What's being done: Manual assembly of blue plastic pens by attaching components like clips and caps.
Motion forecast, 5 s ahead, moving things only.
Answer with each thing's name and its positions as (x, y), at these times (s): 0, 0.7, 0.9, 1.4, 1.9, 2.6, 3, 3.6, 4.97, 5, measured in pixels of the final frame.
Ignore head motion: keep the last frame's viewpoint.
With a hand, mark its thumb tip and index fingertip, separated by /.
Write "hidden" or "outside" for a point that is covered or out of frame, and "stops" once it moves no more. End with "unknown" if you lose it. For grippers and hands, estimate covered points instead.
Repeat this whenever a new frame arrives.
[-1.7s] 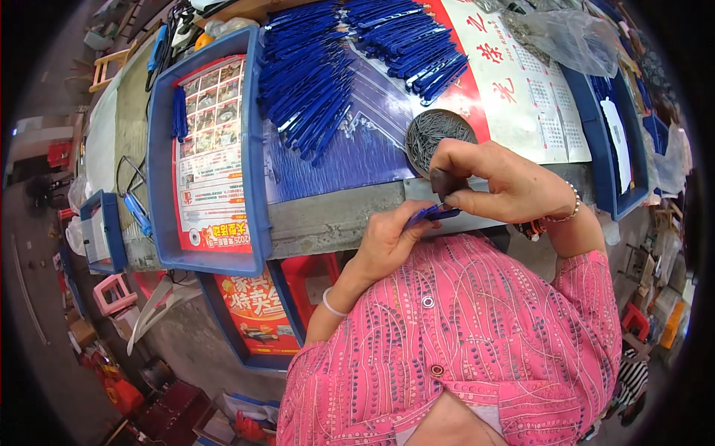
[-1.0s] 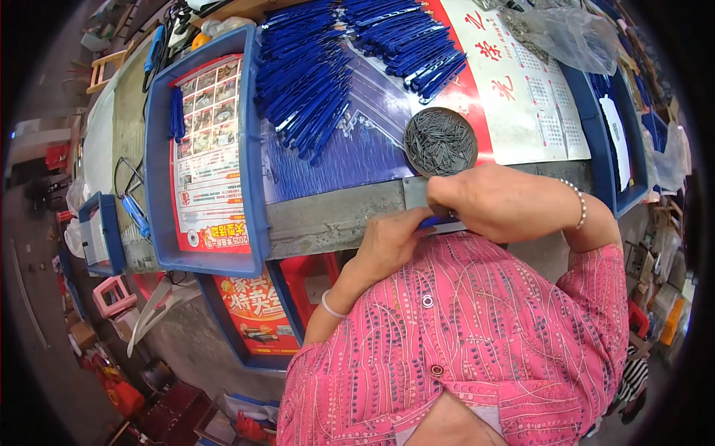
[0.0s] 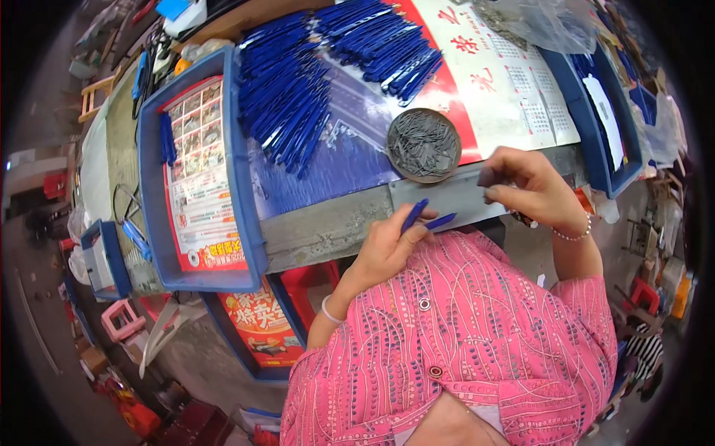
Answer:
small bunch of blue plastic pen parts: (422, 219) (436, 214) (452, 215) (479, 215) (484, 221) (415, 224) (421, 241) (426, 243) (402, 246) (402, 244)
metal tweezers: (551, 122) (559, 165) (561, 178) (563, 210) (558, 226) (539, 141) (532, 134) stops
left hand: (423, 227)/(428, 215) (438, 215)/(438, 213) (451, 215)/(454, 217) (477, 207)/(488, 221) (482, 212)/(491, 225) (421, 225)/(419, 225) (425, 237)/(419, 230) (428, 245)/(415, 228) (406, 252)/(396, 233) (406, 250)/(396, 232)
right hand: (492, 199)/(488, 186) (551, 119)/(550, 104) (548, 114)/(546, 99) (544, 216)/(551, 204) (536, 228)/(545, 222) (536, 151)/(539, 138) (471, 181)/(475, 170) (482, 207)/(479, 198) (437, 141)/(436, 131) (438, 141)/(436, 131)

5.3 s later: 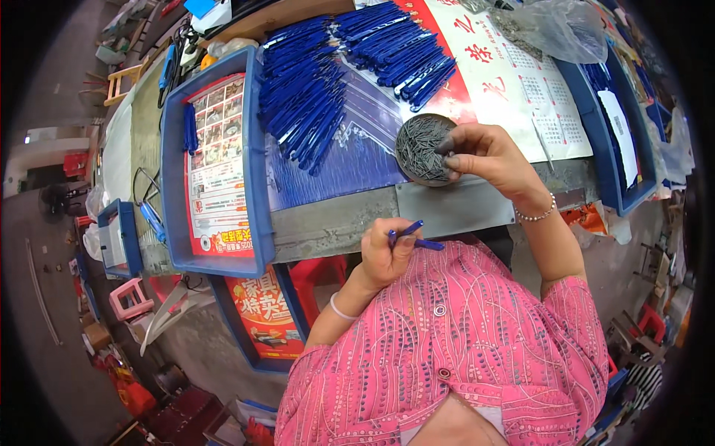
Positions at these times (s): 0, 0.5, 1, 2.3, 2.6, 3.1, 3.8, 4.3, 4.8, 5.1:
single blue plastic pen part: hidden hidden hidden hidden hidden hidden (409, 191) (410, 202) (414, 209) (423, 219)
left hand: (410, 238)/(404, 223) (420, 236)/(412, 223) (421, 236)/(414, 225) (297, 71)/(292, 64) (293, 76)/(292, 70) (286, 79)/(286, 67) (406, 200)/(406, 196) (408, 210)/(407, 203) (409, 217)/(408, 207) (414, 223)/(417, 213)
right hand: (450, 161)/(443, 148) (439, 196)/(440, 190) (436, 212)/(440, 203) (456, 173)/(457, 163) (456, 155)/(455, 139) (438, 147)/(438, 140) (441, 167)/(437, 158) (432, 184)/(428, 180) (438, 200)/(433, 182) (437, 207)/(426, 184)

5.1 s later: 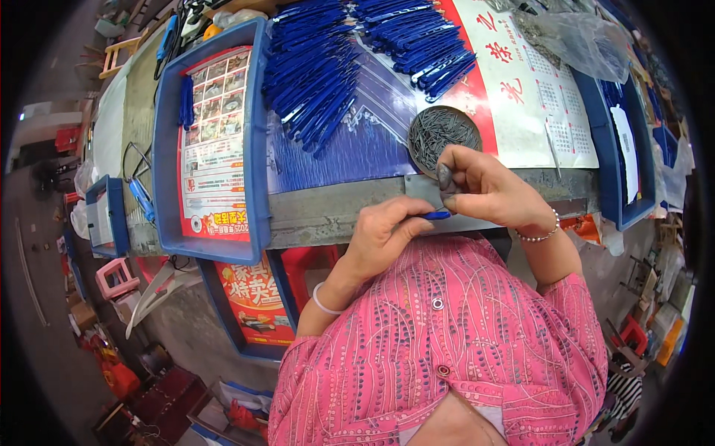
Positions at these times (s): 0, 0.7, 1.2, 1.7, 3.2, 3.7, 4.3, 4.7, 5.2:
single blue plastic pen part: (435, 215) (425, 208) (426, 201) (317, 22) hidden hidden hidden hidden hidden
left hand: (423, 218)/(427, 208) (416, 212)/(421, 205) (413, 201)/(423, 192) (321, 22)/(321, 16) (337, 54)/(318, 40) (338, 65)/(311, 37) (341, 66)/(311, 38) (341, 62)/(313, 35) (211, 101)/(195, 95)
right hand: (451, 204)/(442, 180) (454, 200)/(451, 178) (450, 205)/(438, 176) (471, 186)/(474, 176) (375, 20)/(373, 16) (346, 12)/(355, 7) (339, 16)/(352, 7) (416, 36)/(411, 24) (506, 176)/(505, 164)

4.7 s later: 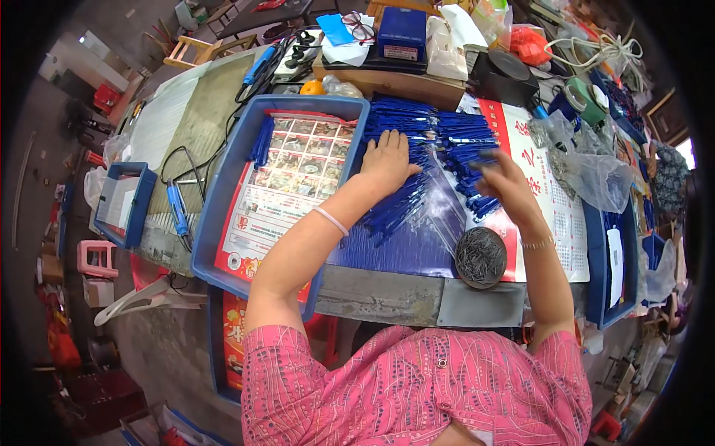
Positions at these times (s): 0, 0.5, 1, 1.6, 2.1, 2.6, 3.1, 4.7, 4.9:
large bunch of blue plastic pen parts: (263, 140) (263, 140) (267, 129) (266, 129) (270, 128) (272, 127) (269, 127) (424, 284) (407, 269)
left hand: (416, 167)/(401, 135) (290, 153)/(277, 139) (271, 146)/(260, 138) (272, 151)/(262, 139) (270, 146)/(259, 135) (275, 141)/(257, 132) (272, 142)/(254, 132) (458, 278)/(454, 270) (425, 266)/(421, 252)
right hand: (485, 169)/(481, 155) (516, 287)/(517, 278) (516, 296)/(520, 284) (516, 295)/(518, 286) (517, 296)/(518, 287) (516, 295)/(517, 286) (516, 294)/(517, 286) (464, 247)/(433, 252) (470, 263)/(467, 246)

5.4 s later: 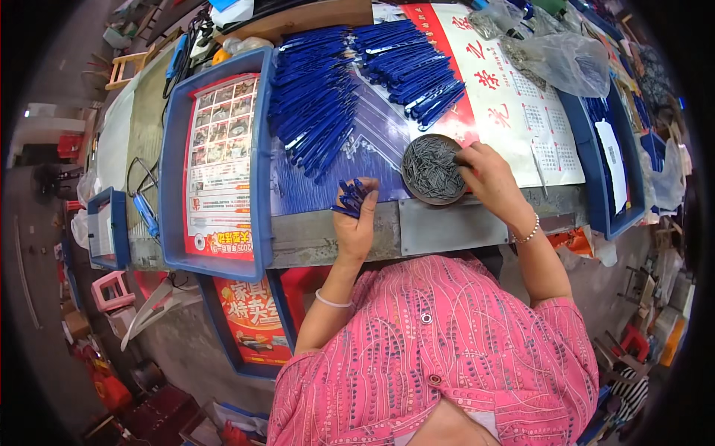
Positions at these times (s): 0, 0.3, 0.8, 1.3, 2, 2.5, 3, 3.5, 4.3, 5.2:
large bunch of blue plastic pen parts: (353, 201) (351, 203) (367, 204) (362, 207) (380, 228) (385, 229) (389, 228) (388, 227) (394, 229) (303, 237)
single blue plastic pen part: hidden hidden hidden hidden hidden hidden hidden hidden (411, 223) (327, 175)
left hand: (373, 194)/(369, 185) (374, 198)/(367, 187) (382, 202)/(379, 194) (380, 205)/(377, 194) (395, 229)/(393, 224) (398, 232)/(395, 224) (401, 234)/(400, 226) (399, 230)/(397, 224) (403, 238)/(401, 232) (318, 227)/(325, 223)
right hand: (466, 168)/(463, 157) (444, 170)/(444, 157) (447, 165)/(448, 158) (449, 167)/(442, 170) (425, 194)/(425, 191) (419, 201)/(422, 198) (424, 202)/(426, 199) (422, 197)/(426, 196) (431, 217)/(437, 213) (357, 156)/(356, 150)

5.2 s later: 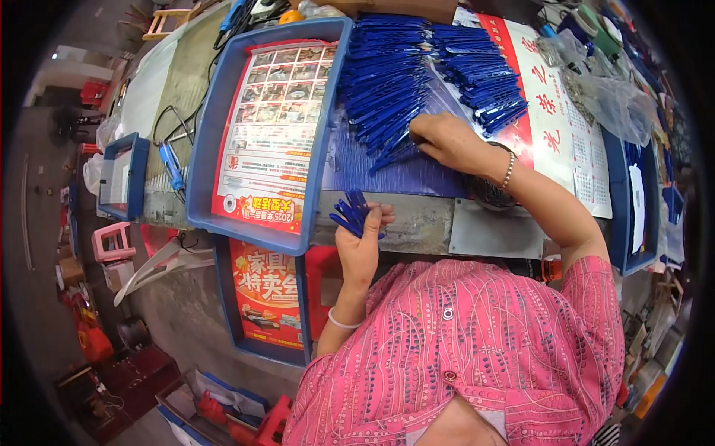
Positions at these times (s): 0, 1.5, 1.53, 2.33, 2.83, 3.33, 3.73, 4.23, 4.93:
large bunch of blue plastic pen parts: (355, 215) (416, 204) (417, 205) (435, 223) (442, 226) (446, 229) (427, 216) (360, 183) (397, 189)
single blue plastic pen part: hidden hidden hidden hidden hidden (465, 228) (444, 213) (400, 135) hidden
left hand: (375, 208)/(380, 206) (433, 207)/(435, 205) (435, 209)/(437, 206) (447, 230)/(444, 222) (450, 233)/(447, 222) (448, 238)/(446, 229) (442, 223)/(435, 220) (379, 177)/(381, 175) (417, 182)/(417, 174)
right hand: (423, 146)/(423, 139) (502, 176)/(504, 166) (503, 177)/(505, 166) (494, 223)/(492, 215) (493, 223)/(491, 199) (487, 227)/(485, 211) (464, 215)/(469, 207) (416, 116)/(420, 118) (504, 176)/(502, 160)

